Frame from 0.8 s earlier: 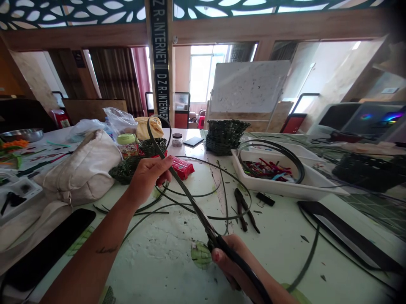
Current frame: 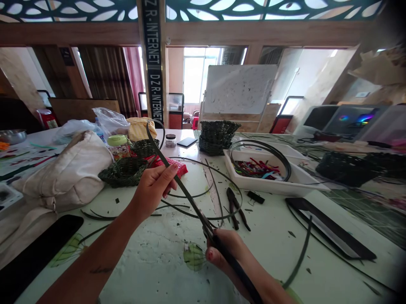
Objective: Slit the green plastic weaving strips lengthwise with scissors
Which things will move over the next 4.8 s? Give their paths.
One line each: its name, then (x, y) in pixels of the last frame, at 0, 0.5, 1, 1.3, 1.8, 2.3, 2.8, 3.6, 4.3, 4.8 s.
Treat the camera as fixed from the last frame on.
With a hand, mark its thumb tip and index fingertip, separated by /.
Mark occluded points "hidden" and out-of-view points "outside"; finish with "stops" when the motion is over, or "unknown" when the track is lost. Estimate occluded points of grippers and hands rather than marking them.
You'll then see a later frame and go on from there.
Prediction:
long green plastic weaving strip: (181, 185) (180, 185) (185, 189) (189, 190) (188, 189) (173, 188) (181, 185) (182, 188) (188, 193) (188, 192)
left hand: (175, 166)/(174, 188) (177, 167)/(174, 188) (183, 172)/(179, 194) (188, 176)/(185, 199) (186, 174)/(183, 197) (164, 161)/(160, 180) (176, 167)/(172, 186) (179, 169)/(174, 189) (189, 178)/(183, 199) (187, 177)/(183, 198)
right hand: (201, 246)/(218, 257) (196, 248)/(219, 259) (197, 245)/(219, 258) (202, 244)/(217, 257) (200, 240)/(220, 259) (206, 250)/(224, 267) (204, 239)/(222, 253) (199, 245)/(222, 258) (203, 245)/(221, 255) (200, 248)/(221, 262)

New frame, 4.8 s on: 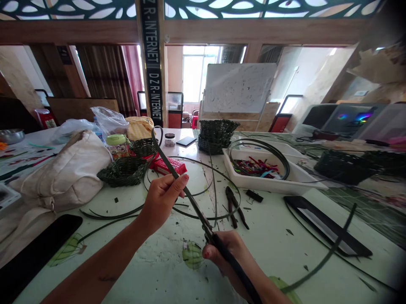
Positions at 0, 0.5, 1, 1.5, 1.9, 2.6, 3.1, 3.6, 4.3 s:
long green plastic weaving strip: (187, 191) (176, 189) (180, 187) (183, 188) (182, 188) (189, 194) (186, 193) (176, 189) (183, 189)
left hand: (186, 176)/(181, 197) (171, 168)/(172, 184) (176, 169)/(173, 182) (183, 174)/(177, 189) (182, 172)/(177, 188) (190, 180)/(184, 198) (187, 178)/(181, 195) (170, 172)/(166, 186) (184, 177)/(179, 194)
right hand: (198, 247)/(219, 260) (198, 257)/(225, 260) (198, 238)/(223, 247) (201, 242)/(219, 254) (198, 242)/(221, 254) (200, 240)/(222, 251) (197, 244)/(223, 254) (199, 251)/(227, 253) (201, 241)/(219, 254)

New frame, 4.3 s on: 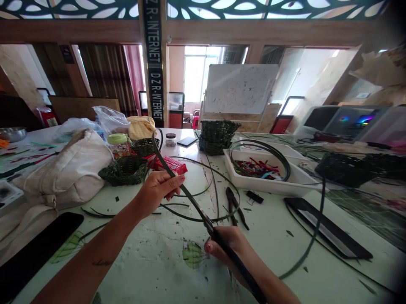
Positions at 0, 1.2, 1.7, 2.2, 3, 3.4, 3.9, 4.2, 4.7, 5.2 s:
left hand: (185, 176)/(180, 193) (176, 171)/(174, 185) (184, 176)/(181, 193) (183, 174)/(179, 192) (191, 180)/(187, 198) (190, 180)/(186, 197) (173, 168)/(172, 184) (178, 172)/(175, 187) (184, 175)/(183, 193) (183, 174)/(182, 191)
right hand: (202, 240)/(219, 254) (204, 247)/(227, 253) (205, 246)/(224, 254) (201, 241)/(224, 255) (204, 238)/(223, 253) (201, 237)/(224, 252) (208, 249)/(229, 262) (203, 242)/(225, 251) (206, 245)/(221, 256) (201, 239)/(222, 252)

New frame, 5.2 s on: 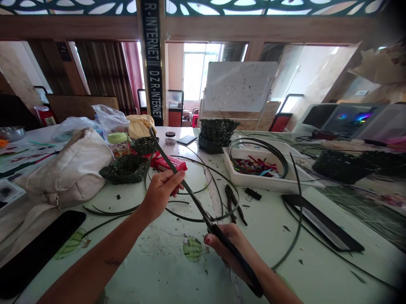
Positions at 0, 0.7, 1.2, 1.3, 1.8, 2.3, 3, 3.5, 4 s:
black-handled scissors: (215, 230) (214, 229) (215, 230) (215, 230) (215, 237) (214, 231) (214, 234) (214, 240) (213, 234)
long green plastic weaving strip: (186, 186) (189, 190) (191, 191) (191, 192) (174, 190) (180, 186) (184, 191) (176, 190) (177, 186)
left hand: (183, 172)/(182, 189) (189, 177)/(186, 194) (191, 181)/(188, 198) (191, 180)/(188, 198) (171, 167)/(170, 183) (178, 169)/(174, 187) (184, 174)/(179, 194) (172, 167)/(174, 186) (173, 166)/(171, 185)
right hand: (201, 235)/(221, 247) (201, 233)/(221, 246) (201, 234)/(220, 247) (200, 234)/(221, 247) (201, 248)/(226, 255) (201, 239)/(223, 246) (199, 239)/(222, 249) (197, 251)/(222, 258) (198, 241)/(222, 248)

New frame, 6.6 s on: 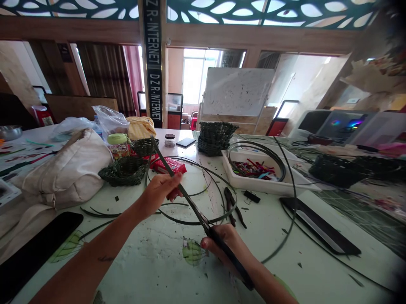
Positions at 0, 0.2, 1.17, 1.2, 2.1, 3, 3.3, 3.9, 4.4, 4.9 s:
long green plastic weaving strip: (183, 190) (175, 187) (184, 188) (184, 188) (185, 190) (186, 191) (174, 185) (178, 186) stops
left hand: (180, 173)/(178, 193) (168, 166)/(167, 181) (181, 175)/(179, 191) (181, 175)/(178, 191) (183, 177)/(180, 193) (186, 179)/(183, 195) (168, 164)/(171, 176) (174, 168)/(170, 184) stops

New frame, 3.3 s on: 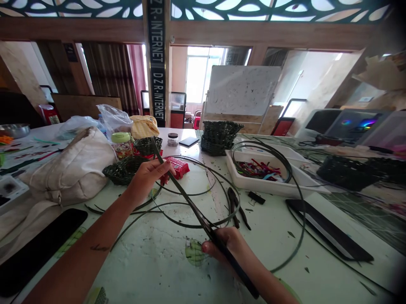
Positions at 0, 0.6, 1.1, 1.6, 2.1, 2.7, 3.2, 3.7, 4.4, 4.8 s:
long green plastic weaving strip: (178, 184) (182, 185) (185, 186) (184, 187) (188, 189) (178, 180) (175, 186) (184, 185) stops
left hand: (172, 164)/(175, 175) (178, 167)/(174, 183) (181, 171)/(176, 187) (180, 170)/(176, 185) (186, 176)/(180, 192) (168, 159)/(172, 167) (169, 165)/(164, 173) (178, 169)/(174, 183) stops

